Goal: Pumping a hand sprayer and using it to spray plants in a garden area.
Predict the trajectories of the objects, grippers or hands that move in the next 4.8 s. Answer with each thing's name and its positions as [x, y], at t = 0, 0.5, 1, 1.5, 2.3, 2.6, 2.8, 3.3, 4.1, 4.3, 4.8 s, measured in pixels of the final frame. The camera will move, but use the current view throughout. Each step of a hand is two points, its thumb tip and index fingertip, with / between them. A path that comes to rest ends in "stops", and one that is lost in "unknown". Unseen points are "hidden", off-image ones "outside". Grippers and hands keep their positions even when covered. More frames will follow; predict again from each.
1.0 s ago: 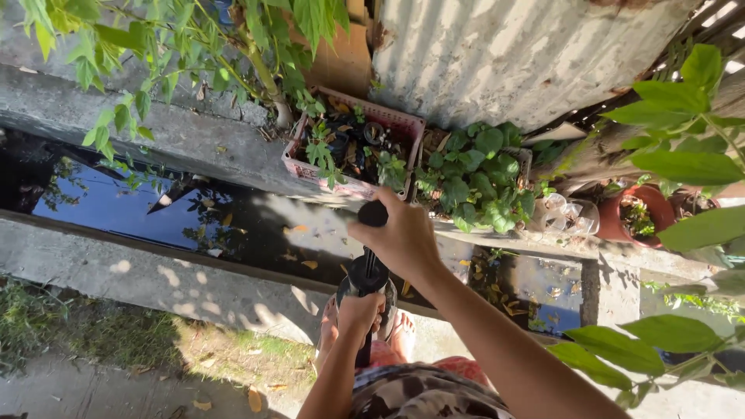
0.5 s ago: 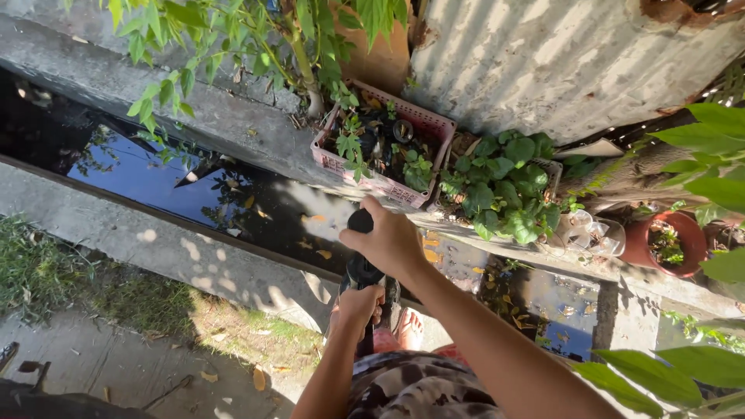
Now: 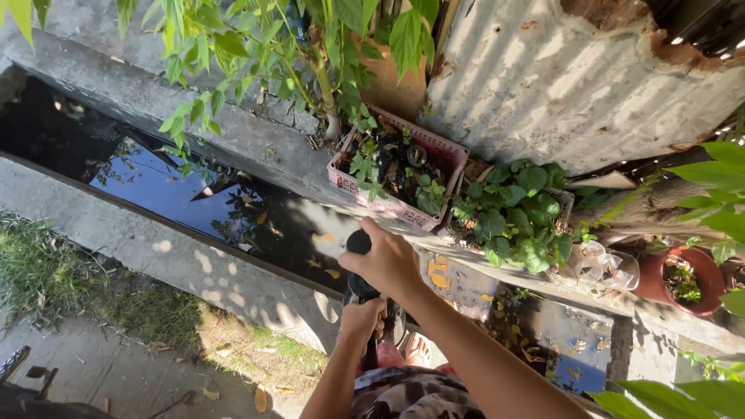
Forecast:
black hand pump sprayer: [364, 290] [370, 280] [381, 284] [392, 292] [414, 299] [414, 288] [403, 293] [366, 286] [361, 270] [362, 275] [372, 266]
left hand: [383, 306]/[379, 315] [382, 304]/[378, 313] [395, 304]/[390, 312] [402, 313]/[395, 321] [420, 324]/[414, 335] [415, 319]/[410, 328] [407, 321]/[403, 329] [381, 308]/[377, 316] [377, 296]/[372, 302] [380, 299]/[373, 305] [387, 293]/[381, 298]
right hand: [346, 259]/[364, 223] [341, 215]/[360, 206] [367, 223]/[384, 212] [380, 262]/[400, 241] [414, 263]/[434, 256] [415, 234]/[432, 224] [387, 247]/[405, 231] [331, 238]/[355, 222] [326, 215]/[352, 200] [339, 239]/[361, 225] [348, 207]/[372, 193]

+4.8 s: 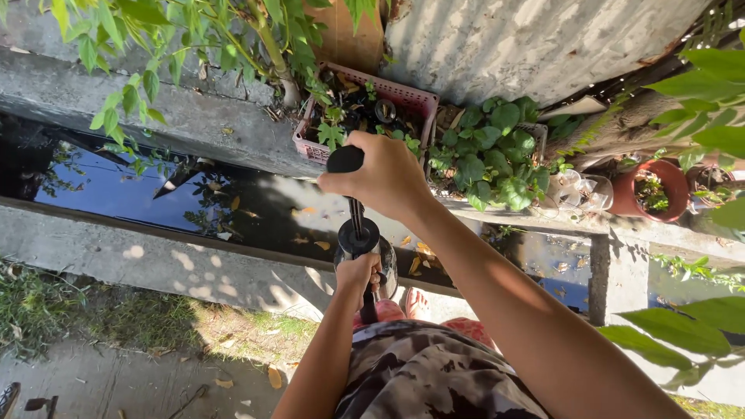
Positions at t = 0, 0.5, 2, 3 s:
black hand pump sprayer: [360, 241] [394, 245] [501, 260] [519, 280]
left hand: [379, 262]/[374, 269] [406, 267]/[401, 273] [480, 291]/[471, 298] [502, 302]/[493, 307]
right hand: [322, 186]/[346, 164] [379, 218]/[405, 183] [584, 213]/[589, 228] [558, 258]/[575, 268]

